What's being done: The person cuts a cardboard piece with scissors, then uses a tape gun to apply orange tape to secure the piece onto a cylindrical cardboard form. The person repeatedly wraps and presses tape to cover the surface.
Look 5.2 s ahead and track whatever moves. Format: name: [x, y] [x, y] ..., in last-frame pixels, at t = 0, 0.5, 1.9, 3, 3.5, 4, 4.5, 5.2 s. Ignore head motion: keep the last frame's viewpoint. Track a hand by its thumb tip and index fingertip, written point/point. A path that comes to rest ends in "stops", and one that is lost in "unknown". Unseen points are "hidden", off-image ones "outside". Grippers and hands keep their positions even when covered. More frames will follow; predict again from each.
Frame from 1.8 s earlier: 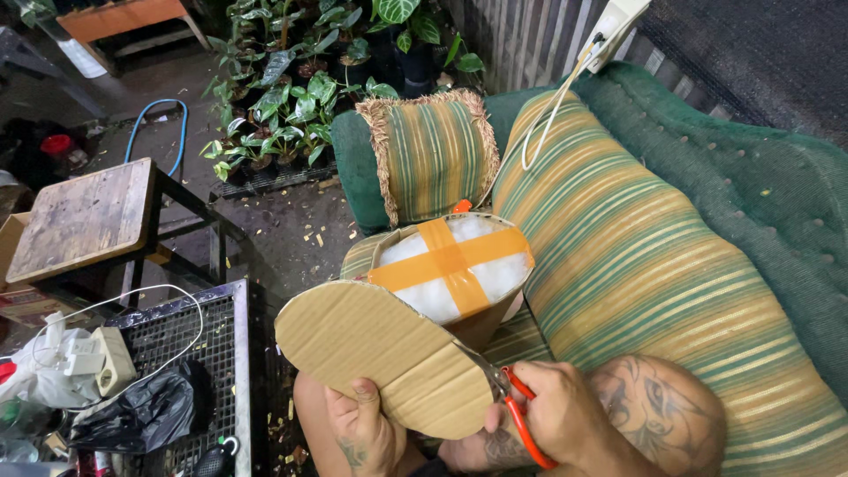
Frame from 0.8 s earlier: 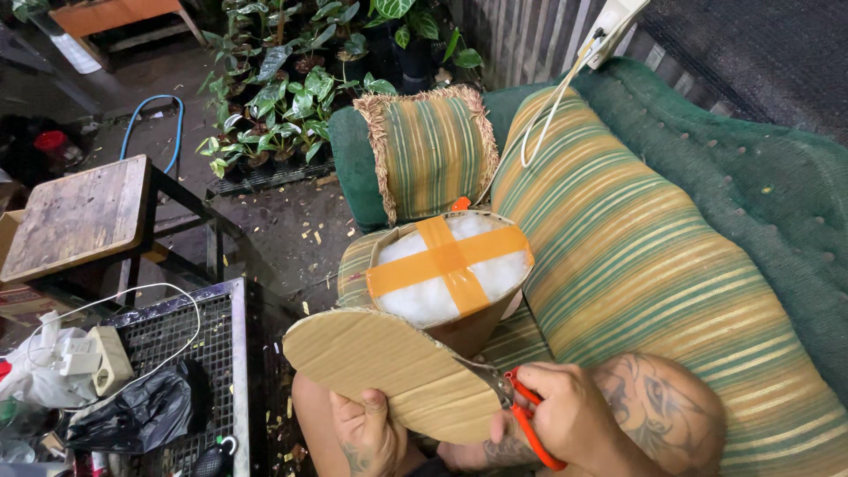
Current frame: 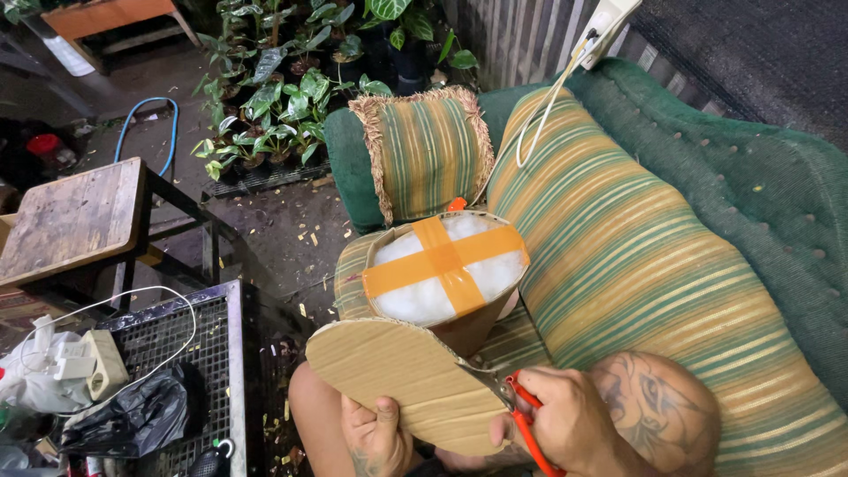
large oval cardboard piece: [407, 384] [418, 395] [405, 307] [399, 317] [386, 339] [385, 352] [380, 355] [385, 365]
red-handled scissors: [517, 408] [520, 413] [569, 311] [515, 361] [512, 381] [515, 388] [511, 390] [512, 397]
left hand: [384, 397]/[359, 356] [394, 405]/[378, 369] [388, 355]/[373, 323] [384, 351]/[373, 321] [384, 368]/[350, 327] [379, 376]/[349, 327] [379, 380]/[342, 333] [388, 381]/[344, 340]
right hand: [496, 423]/[526, 403] [493, 441]/[529, 403] [520, 333]/[539, 330] [490, 381]/[511, 338] [485, 415]/[522, 369] [507, 411]/[525, 370] [489, 422]/[516, 368] [490, 416]/[519, 388]

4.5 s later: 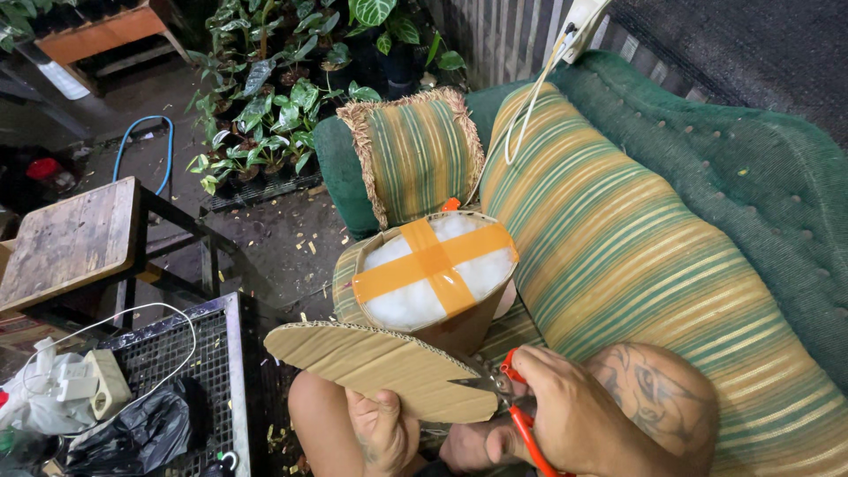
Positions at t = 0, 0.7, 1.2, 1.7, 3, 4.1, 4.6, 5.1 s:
large oval cardboard piece: [382, 371] [388, 379] [394, 379] [394, 381] [401, 385] [417, 383] [416, 392] [420, 393]
left hand: [381, 396]/[343, 350] [391, 396]/[346, 357] [394, 397]/[377, 357] [393, 400]/[359, 353] [405, 400]/[384, 358] [412, 400]/[398, 360] [415, 402]/[406, 365] [415, 403]/[402, 367]
right hand: [493, 435]/[518, 378] [495, 428]/[523, 398] [505, 421]/[515, 380] [496, 432]/[525, 405] [491, 431]/[516, 408] [484, 435]/[514, 378] [483, 434]/[532, 392] [499, 424]/[534, 391]

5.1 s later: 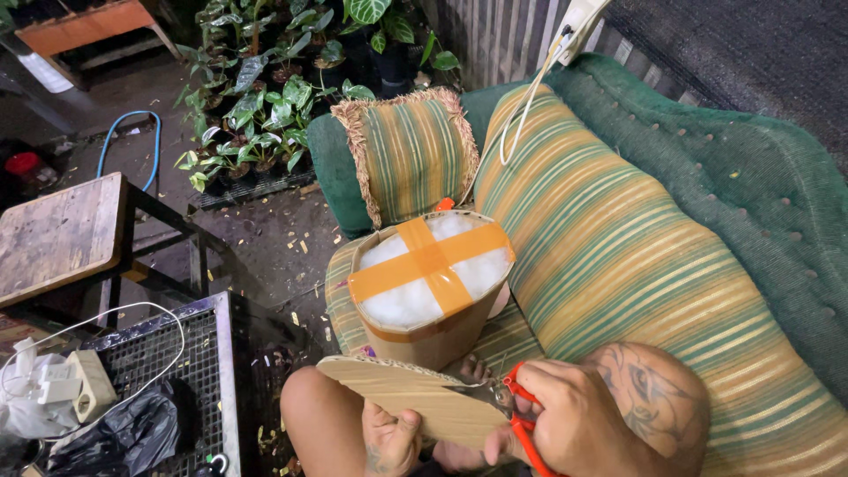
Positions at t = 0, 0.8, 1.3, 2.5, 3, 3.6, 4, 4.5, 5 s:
large oval cardboard piece: [415, 401] [376, 380] [400, 337] [441, 281] [503, 351] [530, 400] [475, 313] [466, 285] [500, 345]
red-handled scissors: [514, 405] [655, 295] [801, 239] [809, 249] stops
cylindrical cardboard form: [432, 289] [432, 289] [432, 289] [432, 289] [454, 331] [486, 367] [479, 352] [469, 332] [450, 319]
left hand: [410, 412]/[397, 375] [333, 386]/[302, 370] [336, 366]/[343, 349] [425, 336]/[396, 269] [455, 412]/[446, 387] [459, 465]/[439, 432] [447, 419]/[409, 328] [442, 386]/[393, 285] [463, 435]/[424, 359]
right hand: [496, 434]/[531, 400] [644, 314]/[661, 285] [802, 270]/[811, 269] [435, 230]/[433, 221] [622, 408]/[549, 305] [653, 451]/[584, 355] [585, 357]/[542, 277] [562, 320]/[525, 253] [611, 381]/[571, 301]

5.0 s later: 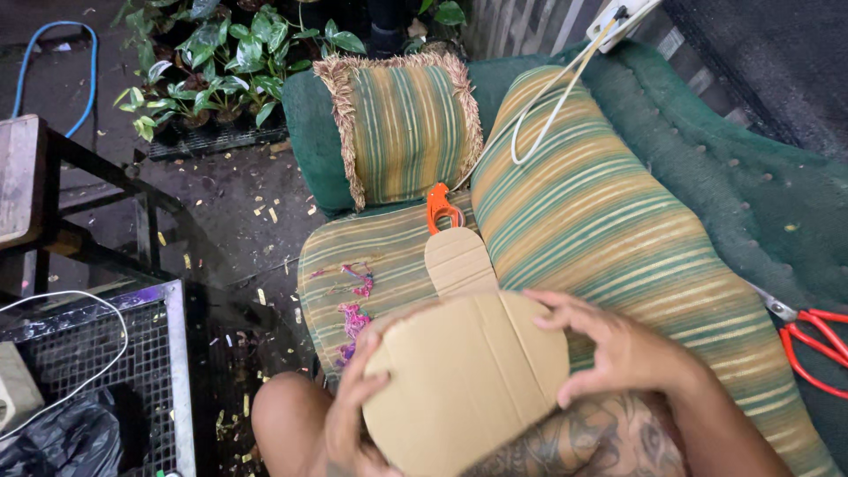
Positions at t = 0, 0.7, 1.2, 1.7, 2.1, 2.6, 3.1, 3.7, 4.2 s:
large oval cardboard piece: [464, 380] [547, 469] [444, 313] [438, 302] [450, 295] stops
orange tape gun: [443, 211] [443, 211] [443, 211] [443, 211] [443, 211] [439, 213] [443, 206] [511, 105] [648, 177]
cylindrical cardboard form: [411, 321] [469, 407] [451, 383] [430, 357] [410, 331] stops
left hand: [414, 452]/[379, 374] outside [411, 406]/[366, 294] [404, 383]/[355, 272] [377, 423]/[333, 280] [309, 326]/[322, 327] [326, 322]/[329, 321] [392, 382]/[403, 350] unknown
right hand: [565, 405]/[538, 322] outside/[612, 436] [536, 334]/[504, 258] [531, 313]/[500, 242] [535, 241]/[517, 211] [451, 244]/[456, 241] [426, 231]/[439, 237] [517, 147]/[515, 136] [610, 197]/[611, 189]

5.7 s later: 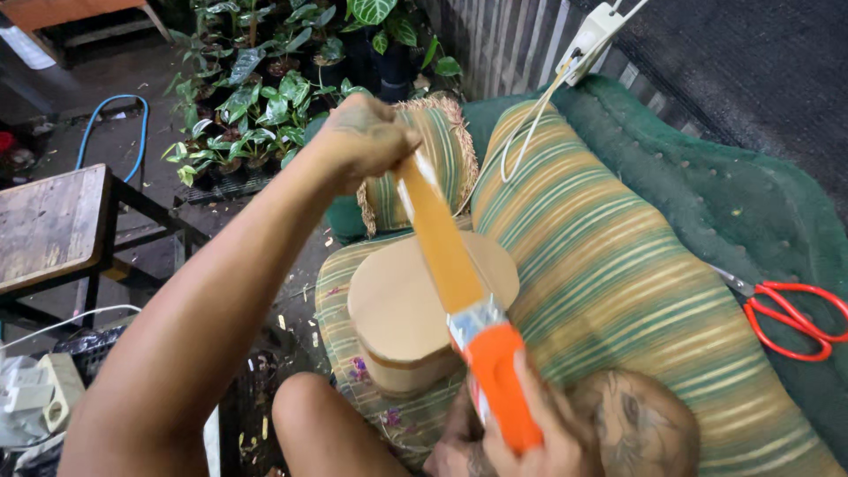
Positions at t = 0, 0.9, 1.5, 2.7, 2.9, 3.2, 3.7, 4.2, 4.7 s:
orange tape gun: [497, 371] [487, 402] [491, 412] [482, 389] [481, 380] [482, 378] [483, 408] [495, 404] [596, 326]
left hand: [419, 143]/[413, 154] [411, 216]/[409, 224] [417, 242]/[417, 248] [380, 248]/[403, 251] [378, 238]/[386, 234] [431, 392]/[473, 304] [443, 374]/[460, 305] [448, 338]/[458, 300] [451, 354]/[487, 322]
right hand: [498, 403]/[525, 346] [495, 424]/[508, 400] [498, 438]/[517, 407] [479, 424]/[506, 380] [479, 412]/[504, 370] [478, 410]/[505, 369] [483, 438]/[498, 390] [498, 430]/[489, 375] [607, 338]/[589, 288]

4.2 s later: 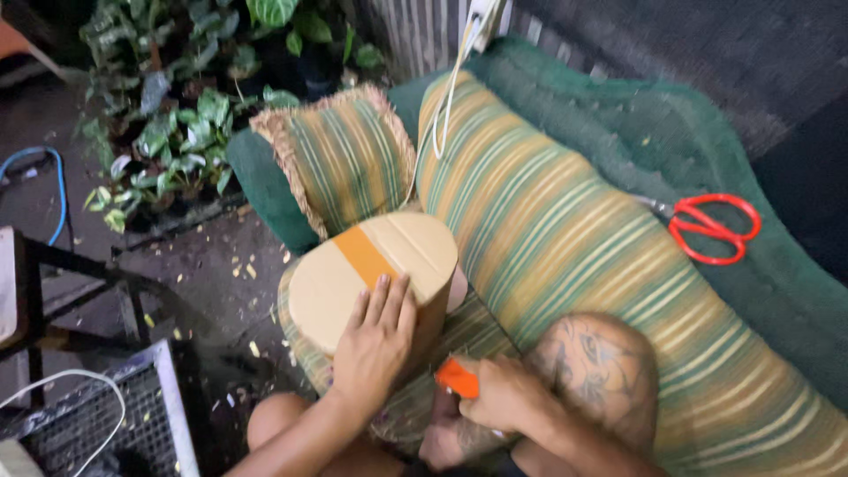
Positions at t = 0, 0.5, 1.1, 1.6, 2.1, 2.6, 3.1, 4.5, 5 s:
large oval cardboard piece: [372, 280] [372, 280] [353, 294] [351, 328] [353, 315] stops
orange tape gun: [460, 379] [532, 282] [476, 226] [509, 322] [499, 328] [477, 406] [478, 406] [524, 369] [531, 375]
cylindrical cardboard form: [404, 334] [404, 334] [365, 344] [353, 360] [362, 350] stops
left hand: [401, 326]/[403, 288] [407, 341]/[434, 302] [330, 345]/[268, 314] [396, 403]/[284, 377] [362, 393]/[348, 355] [423, 426]/[434, 406] [369, 387]/[378, 391] [242, 289]/[249, 299] [252, 300]/[259, 308]
right hand: [465, 402]/[450, 352] [546, 291]/[523, 248] [492, 236]/[474, 207] [521, 340]/[501, 315] [517, 352]/[509, 296] [507, 397]/[506, 342] [523, 401]/[506, 362] [569, 363]/[537, 355] [569, 358]/[546, 347]

